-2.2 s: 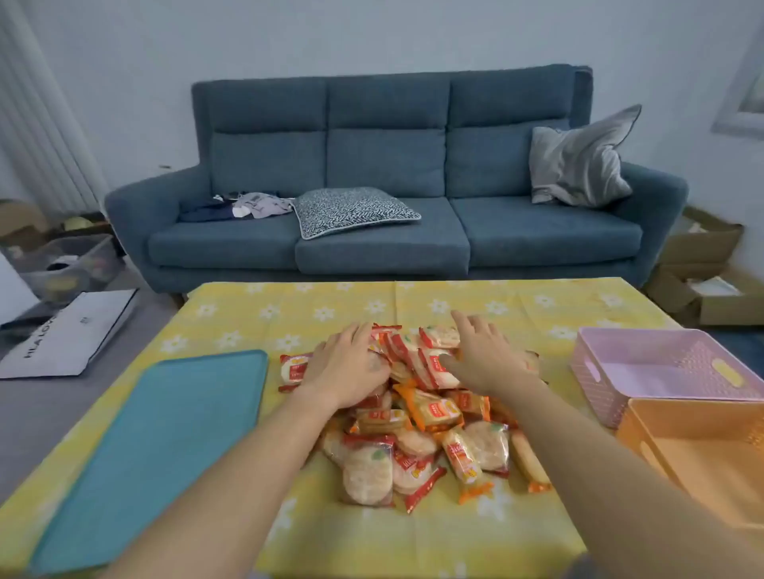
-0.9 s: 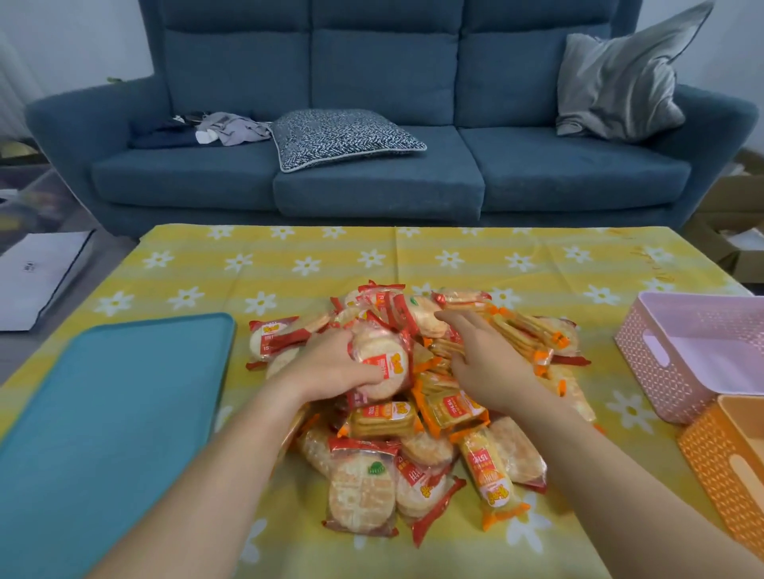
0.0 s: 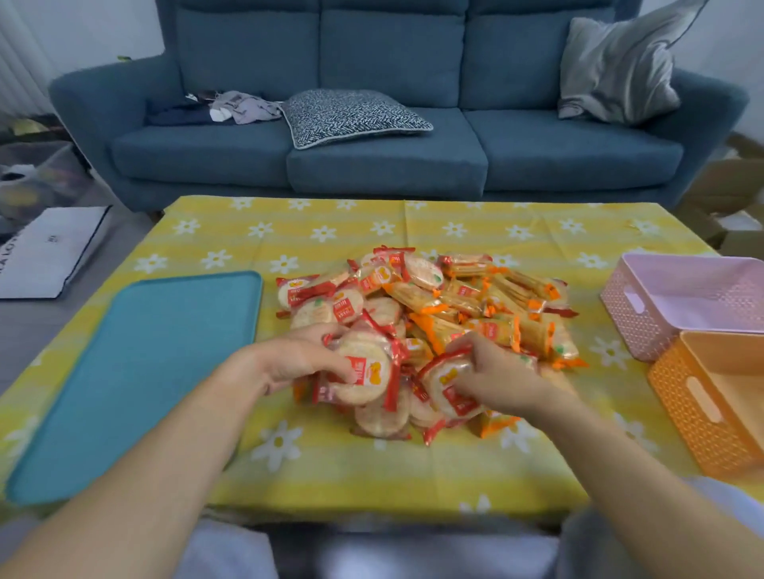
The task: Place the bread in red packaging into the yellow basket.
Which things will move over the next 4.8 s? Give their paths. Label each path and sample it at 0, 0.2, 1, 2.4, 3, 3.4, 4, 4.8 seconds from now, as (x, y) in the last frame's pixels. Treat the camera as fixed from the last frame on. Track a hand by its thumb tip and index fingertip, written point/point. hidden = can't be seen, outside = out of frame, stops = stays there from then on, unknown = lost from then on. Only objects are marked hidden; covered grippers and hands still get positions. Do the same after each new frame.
bunch of red-wrapped round breads: (362, 370) (371, 398) (380, 377) outside (671, 416) (703, 403) (717, 409) (680, 418)
left hand: (356, 383)/(361, 343) (371, 415)/(366, 369) (395, 372)/(381, 354) outside/(739, 305) (635, 392)/(635, 352) (659, 356)/(637, 342) (613, 324)/(652, 336) (640, 348)/(640, 330)
right hand: (456, 385)/(449, 356) (449, 404)/(444, 374) (426, 402)/(446, 350) outside (666, 413)/(663, 393) (735, 337)/(715, 330) (761, 338)/(739, 334) (654, 361)/(634, 362)

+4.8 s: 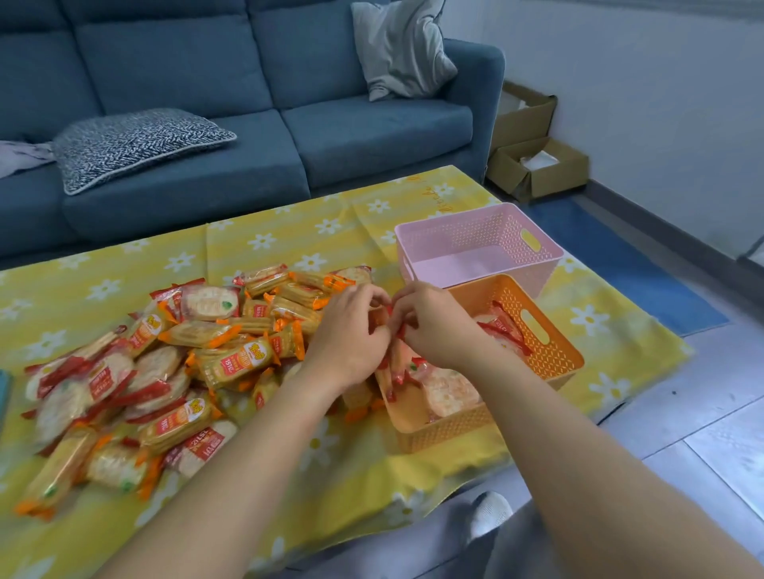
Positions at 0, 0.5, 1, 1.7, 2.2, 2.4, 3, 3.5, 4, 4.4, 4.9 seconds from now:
bunch of red-wrapped round breads: (442, 376) (437, 374) (450, 365) (441, 383) (434, 353) (425, 352) (425, 354) (426, 354) (434, 348) (443, 361) (442, 359)
left hand: (388, 324)/(392, 305) (407, 336)/(397, 344) (394, 333)/(380, 338) (420, 355)/(417, 332) (426, 355)/(412, 314) (426, 359)/(420, 301) (419, 358)/(420, 318) (429, 356)/(419, 316) (449, 364)/(429, 298) (450, 356)/(439, 333) (455, 355)/(437, 326)
right hand: (412, 329)/(391, 338) (432, 363)/(433, 347) (446, 322)/(454, 319) (451, 378)/(436, 355) (422, 328)/(451, 343) (460, 315)/(453, 327) (502, 370)/(489, 334) (480, 315)/(457, 319) (448, 334)/(429, 323) (485, 354)/(479, 325) (494, 321)/(491, 311)

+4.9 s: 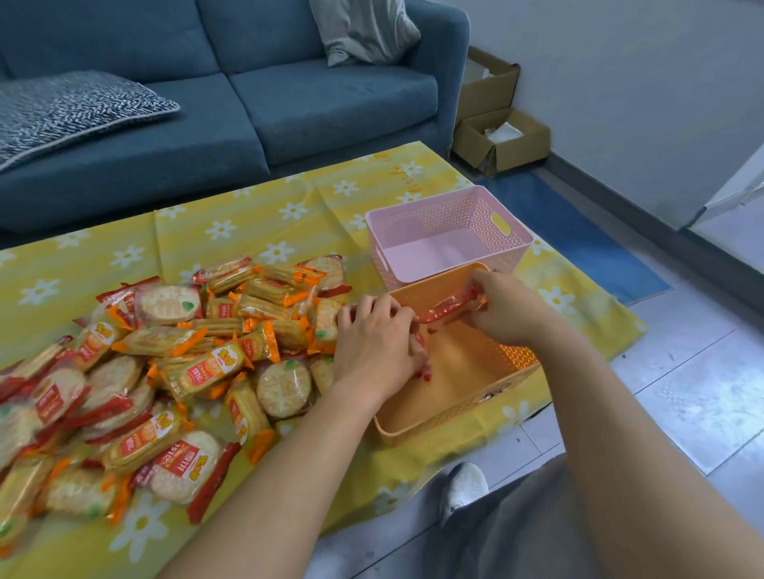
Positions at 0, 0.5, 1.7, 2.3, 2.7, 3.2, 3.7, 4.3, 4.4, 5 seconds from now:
bunch of red-wrapped round breads: (420, 352) (431, 340) (369, 353) stops
bunch of red-wrapped round breads: (185, 467) (185, 467) (184, 477) (207, 450) (160, 385) outside (22, 427) (43, 402) (50, 390) (433, 294)
left hand: (433, 348)/(414, 319) (435, 355)/(419, 337) (155, 477)/(191, 449) (202, 464)/(198, 426) (147, 394)/(133, 362) outside outside/(4, 404) (3, 397)/(2, 376) (4, 388)/(11, 369) (443, 279)/(410, 258)
right hand: (470, 312)/(466, 302) (443, 318)/(439, 333) (290, 413)/(267, 380) (276, 400)/(263, 381) (173, 354)/(169, 335) (88, 397)/(104, 365) (87, 408)/(97, 392) (85, 394)/(52, 346) (94, 373)/(57, 332) (477, 294)/(451, 250)

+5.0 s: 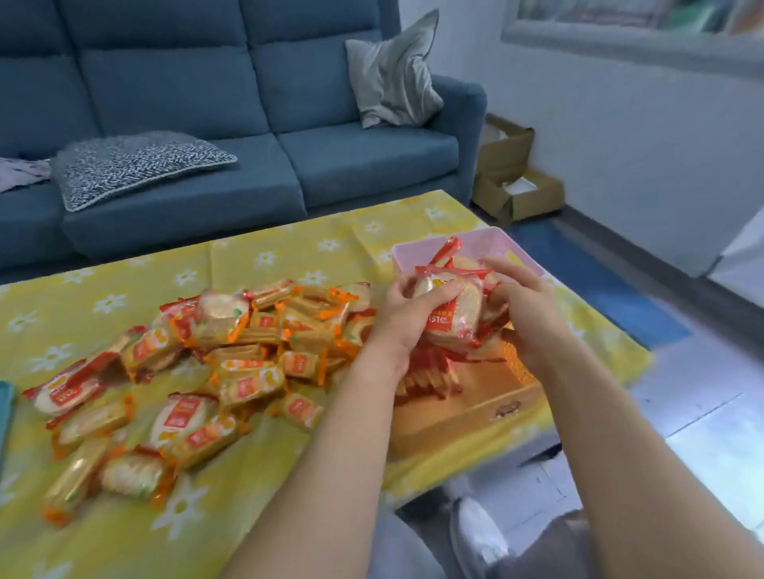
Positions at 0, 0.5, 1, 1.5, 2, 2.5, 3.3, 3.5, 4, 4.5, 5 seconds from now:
bunch of red-wrapped round breads: (457, 306) (473, 347) (472, 348) (450, 339) (449, 344) (481, 347) (474, 354) (473, 354) (474, 359) (475, 362) (474, 354)
left hand: (467, 284)/(438, 274) (438, 302)/(451, 293) (447, 325)/(460, 296) (433, 304)/(413, 275) (407, 286)/(397, 269) (453, 319)/(458, 312) (440, 327)/(433, 310) (444, 315)/(445, 308) (459, 324)/(456, 301) (464, 334)/(472, 325) (458, 390)/(462, 377)
right hand: (496, 304)/(474, 267) (489, 309)/(481, 303) (485, 330)/(513, 331) (473, 328)/(466, 300) (472, 347)/(463, 338) (524, 305)/(491, 292) (482, 333)/(497, 322) (481, 332)/(488, 336) (515, 357)/(494, 326) (500, 324)/(509, 320) (510, 312)/(491, 302)

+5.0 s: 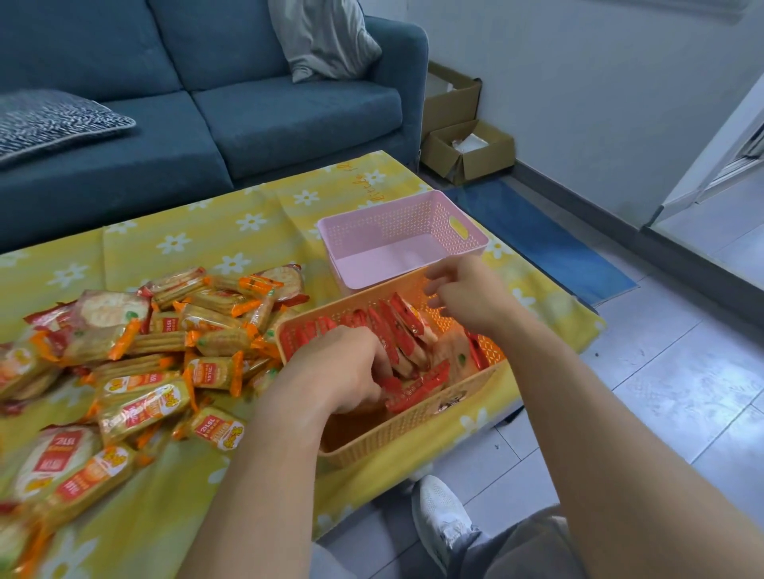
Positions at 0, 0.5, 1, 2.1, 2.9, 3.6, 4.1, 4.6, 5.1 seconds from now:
bunch of red-wrapped round breads: (406, 346) (405, 328) (423, 341) (397, 315) (438, 327) (409, 314) stops
red-wrapped round bread: (457, 353) (457, 353) (457, 353) (457, 353) (457, 353) (400, 401) (408, 381) (343, 385) (320, 409)
left hand: (389, 391)/(395, 373) (370, 268)/(379, 259) (421, 322)/(414, 318) (352, 256)/(349, 263) (424, 316)/(436, 296) (357, 314)/(371, 314) (337, 358)/(357, 343) (311, 317)/(321, 328) (287, 326)/(295, 337)
right hand: (446, 292)/(427, 280) (407, 293)/(404, 280) (433, 314)/(445, 302) (436, 276)/(430, 285) (450, 291)/(449, 290) (405, 391)/(426, 399) (429, 373)/(436, 368) (362, 378)/(361, 360) (328, 423)/(322, 408)

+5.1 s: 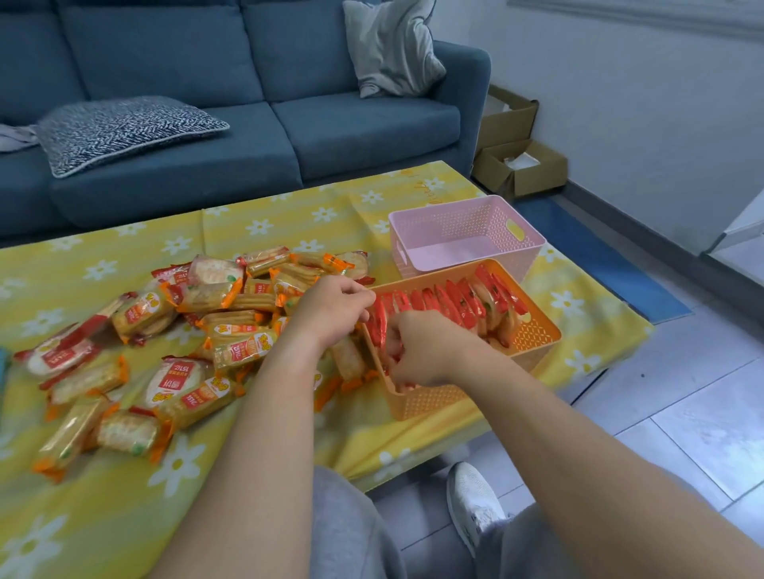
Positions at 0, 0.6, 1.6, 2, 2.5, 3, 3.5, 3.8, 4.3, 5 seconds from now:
red-wrapped round bread: (392, 362) (391, 361) (407, 379) (407, 379) (407, 379) hidden hidden hidden hidden hidden
stack of red-wrapped round breads: (215, 272) (215, 272) (204, 266) (204, 253) (203, 236) (142, 271) (155, 266) (99, 252) (103, 329) (112, 242)
handful of red-wrapped round breads: (352, 265) (352, 265) (332, 257) (327, 227) (244, 228) (203, 282) (201, 249) (192, 242) (173, 293) (225, 224)
left hand: (371, 289)/(376, 299) (293, 309)/(312, 314) (282, 248)/(281, 242) (264, 267)/(261, 262) (210, 232)/(197, 222) (151, 264)/(148, 269) (161, 254)/(159, 257) (97, 238)/(97, 239) (98, 314)/(96, 315) (105, 221)/(95, 217)
right hand: (400, 371)/(395, 360) (388, 316)/(379, 327) (332, 267)/(342, 261) (324, 228)/(320, 223) (250, 222)/(242, 230) (217, 292)/(217, 267) (197, 255)/(208, 256) (198, 246)/(197, 239) (168, 312)/(185, 299) (230, 220)/(239, 194)

